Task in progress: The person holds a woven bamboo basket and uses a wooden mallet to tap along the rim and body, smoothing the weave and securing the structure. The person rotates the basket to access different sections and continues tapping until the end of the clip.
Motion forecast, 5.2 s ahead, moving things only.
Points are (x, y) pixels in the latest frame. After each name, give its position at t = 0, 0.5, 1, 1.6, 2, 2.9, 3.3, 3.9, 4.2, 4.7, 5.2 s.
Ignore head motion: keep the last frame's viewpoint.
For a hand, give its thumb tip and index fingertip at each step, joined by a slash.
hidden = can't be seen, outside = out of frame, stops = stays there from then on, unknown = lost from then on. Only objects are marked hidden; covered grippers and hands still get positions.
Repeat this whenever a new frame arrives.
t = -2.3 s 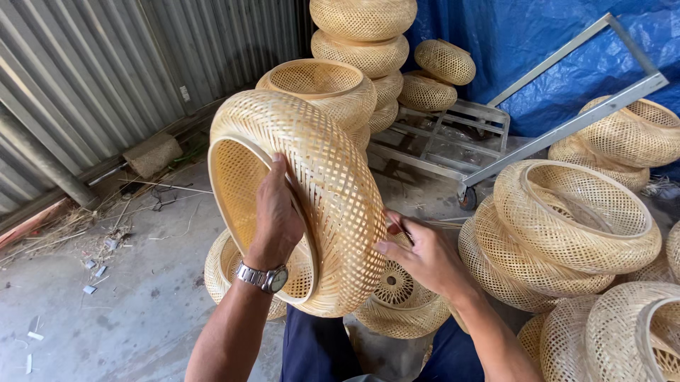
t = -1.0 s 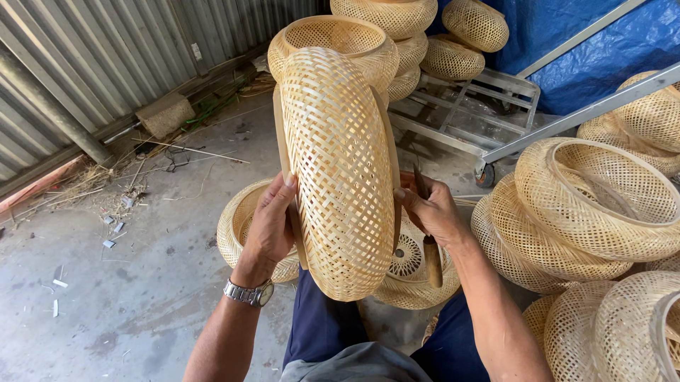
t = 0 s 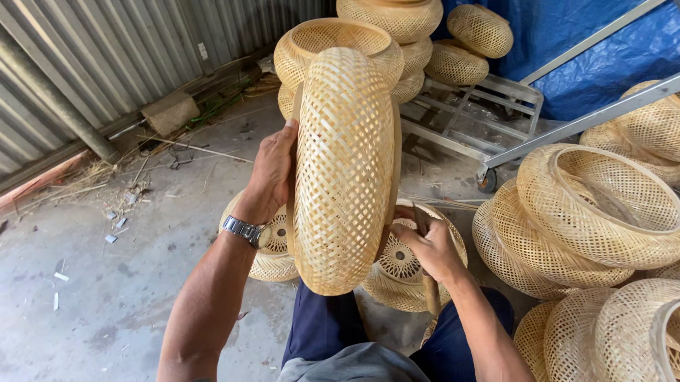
woven bamboo basket: (343, 170) (332, 165) (327, 158) (323, 156) (321, 155) (303, 154) (302, 154) (340, 163) (341, 175) (337, 184) (336, 184)
wooden-handled knife: (427, 265) (443, 300) (431, 340) (425, 256) (446, 241) (423, 261) (421, 243) (462, 222) (464, 217) (454, 212) (445, 209)
left hand: (291, 120)/(314, 129) (283, 116)/(308, 117) (282, 109)/(309, 106) (283, 112)/(310, 109) (281, 113)/(307, 113) (253, 112)/(280, 107) (254, 114)/(278, 108) (291, 105)/(315, 112) (315, 112)/(332, 123) (317, 128)/(328, 137) (317, 129)/(329, 137)
right hand: (396, 230)/(393, 215) (446, 235)/(417, 236) (436, 277)/(413, 273) (371, 238)/(359, 194) (390, 219)/(382, 190) (392, 218)/(393, 205) (400, 208)/(396, 183) (416, 205)/(413, 168) (396, 219)/(391, 162) (385, 229)/(360, 178) (378, 224)/(348, 196)

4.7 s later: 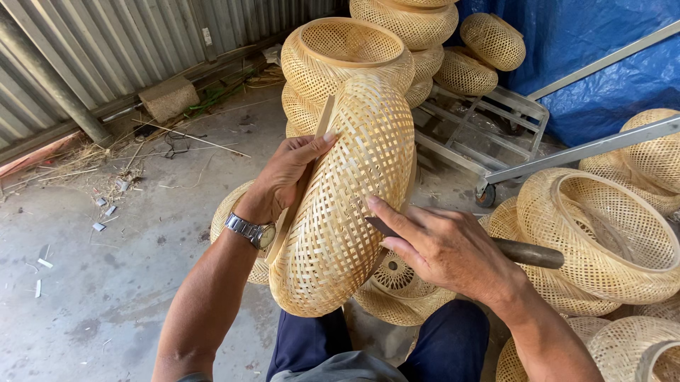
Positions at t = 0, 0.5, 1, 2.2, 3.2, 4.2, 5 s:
wooden-handled knife: (465, 242) (455, 236) (427, 234) (465, 208) (455, 206) (452, 215) (445, 230)
right hand: (390, 249)/(370, 196) (383, 243)/(355, 212) (369, 235)/(354, 211) (381, 213)/(352, 182) (381, 222)/(357, 177) (372, 231)/(347, 184) (367, 229)/(342, 205)

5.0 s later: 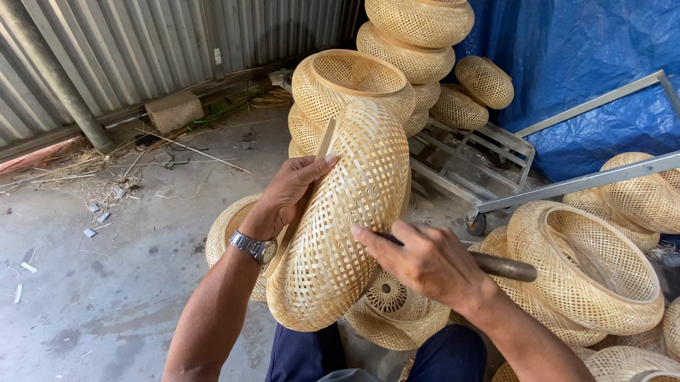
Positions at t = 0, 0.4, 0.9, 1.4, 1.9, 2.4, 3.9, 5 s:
wooden-handled knife: (448, 253) (468, 255) (452, 255) (442, 255) (440, 256) (440, 268) (427, 270) (425, 262)
left hand: (329, 158)/(340, 166) (324, 151)/(334, 160) (327, 153)/(336, 162) (319, 152)/(332, 160) (322, 153)/(334, 161) (319, 151)/(329, 160) (311, 146)/(321, 155) (310, 146)/(320, 156)
right hand: (372, 248)/(350, 224) (387, 244)/(378, 193) (372, 257)/(353, 211) (376, 244)/(368, 200) (366, 251)/(354, 211) (370, 259)/(362, 233) (374, 263)/(370, 226) (364, 251)/(351, 225)

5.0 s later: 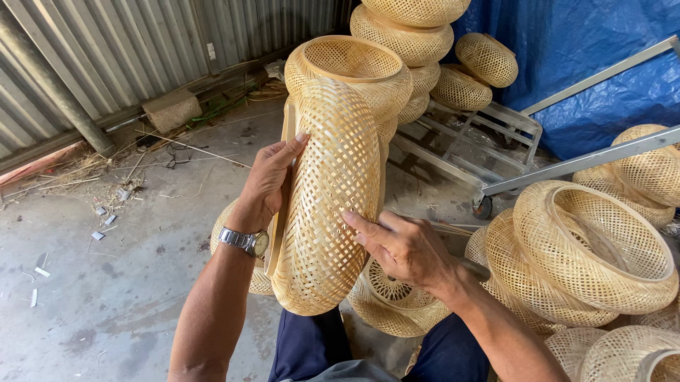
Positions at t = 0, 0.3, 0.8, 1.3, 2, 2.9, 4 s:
wooden-handled knife: (423, 249) (436, 234) (434, 238) (442, 239) (437, 235) (422, 248) (417, 280)
left hand: (301, 135)/(313, 145) (300, 136)/(312, 145) (309, 134)/(319, 141) (312, 136)/(323, 143) (305, 135)/(316, 143) (269, 143)/(287, 149) (274, 146)/(292, 151)
right hand: (361, 240)/(345, 214) (395, 208)/(385, 181) (365, 242)/(351, 195) (364, 241)/(346, 197) (375, 212)/(368, 180) (365, 239)/(362, 190) (344, 287)/(321, 242)

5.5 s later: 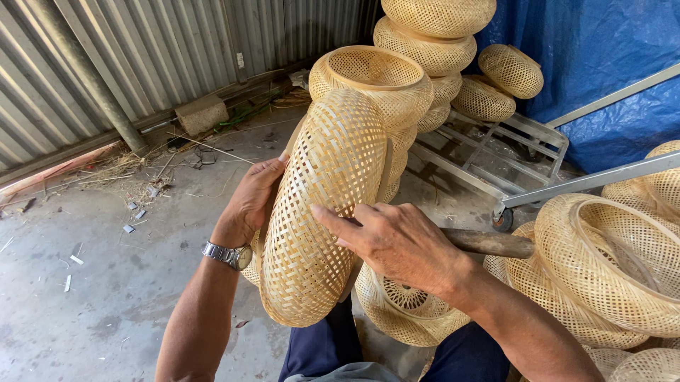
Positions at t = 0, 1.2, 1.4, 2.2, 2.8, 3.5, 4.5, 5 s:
woven bamboo basket: (324, 208) (311, 210) (310, 209) (328, 204) (337, 209) (337, 209) (339, 202) (335, 202)
wooden-handled knife: (433, 237) (413, 272) (415, 270) (431, 267) (442, 253) (439, 255) (431, 254) (435, 244)
left hand: (282, 156)/(297, 164) (263, 160)/(281, 166) (258, 160)/(276, 167) (285, 194)/(302, 192) (308, 214)/(314, 209) (308, 215)/(317, 209) (305, 189)/(324, 191) (298, 189)/(316, 198)
right hand: (348, 237)/(321, 205) (347, 282)/(337, 233) (383, 233)/(376, 226) (402, 240)/(401, 217) (371, 242)/(370, 195) (373, 244)/(359, 215) (362, 253)/(347, 206) (381, 220)/(377, 187)

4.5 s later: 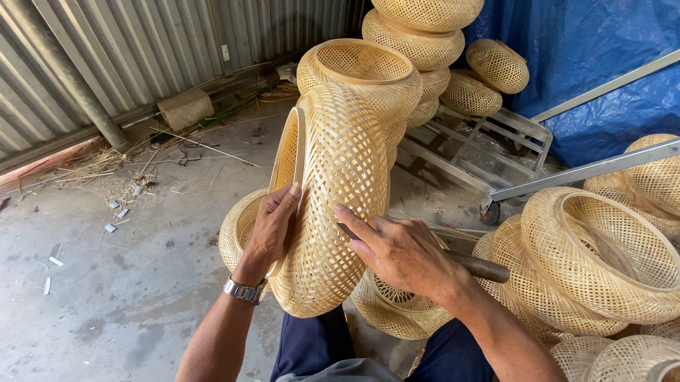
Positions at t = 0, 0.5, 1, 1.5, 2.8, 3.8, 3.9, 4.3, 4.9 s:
woven bamboo basket: (329, 201) (326, 200) (329, 199) (320, 197) (322, 200) (302, 189) stops
wooden-handled knife: (423, 251) (428, 242) (421, 257) (389, 304) (417, 284) (429, 284) (430, 284) (431, 282) (429, 292)
left hand: (295, 187)/(314, 190) (288, 187)/(306, 197) (292, 185)/(313, 187) (293, 184)/(308, 187) (307, 189)/(317, 208) (317, 200)/(330, 218) (318, 202)/(333, 212) (318, 203)/(336, 210) (311, 202)/(325, 219)
right hand: (354, 252)/(338, 204) (373, 218)/(368, 185) (350, 251)/(335, 210) (329, 306)/(303, 283) (372, 256)/(377, 212) (386, 241)/(393, 205) (389, 240)/(395, 205) (386, 242)/(391, 209) (385, 246)/(391, 209)

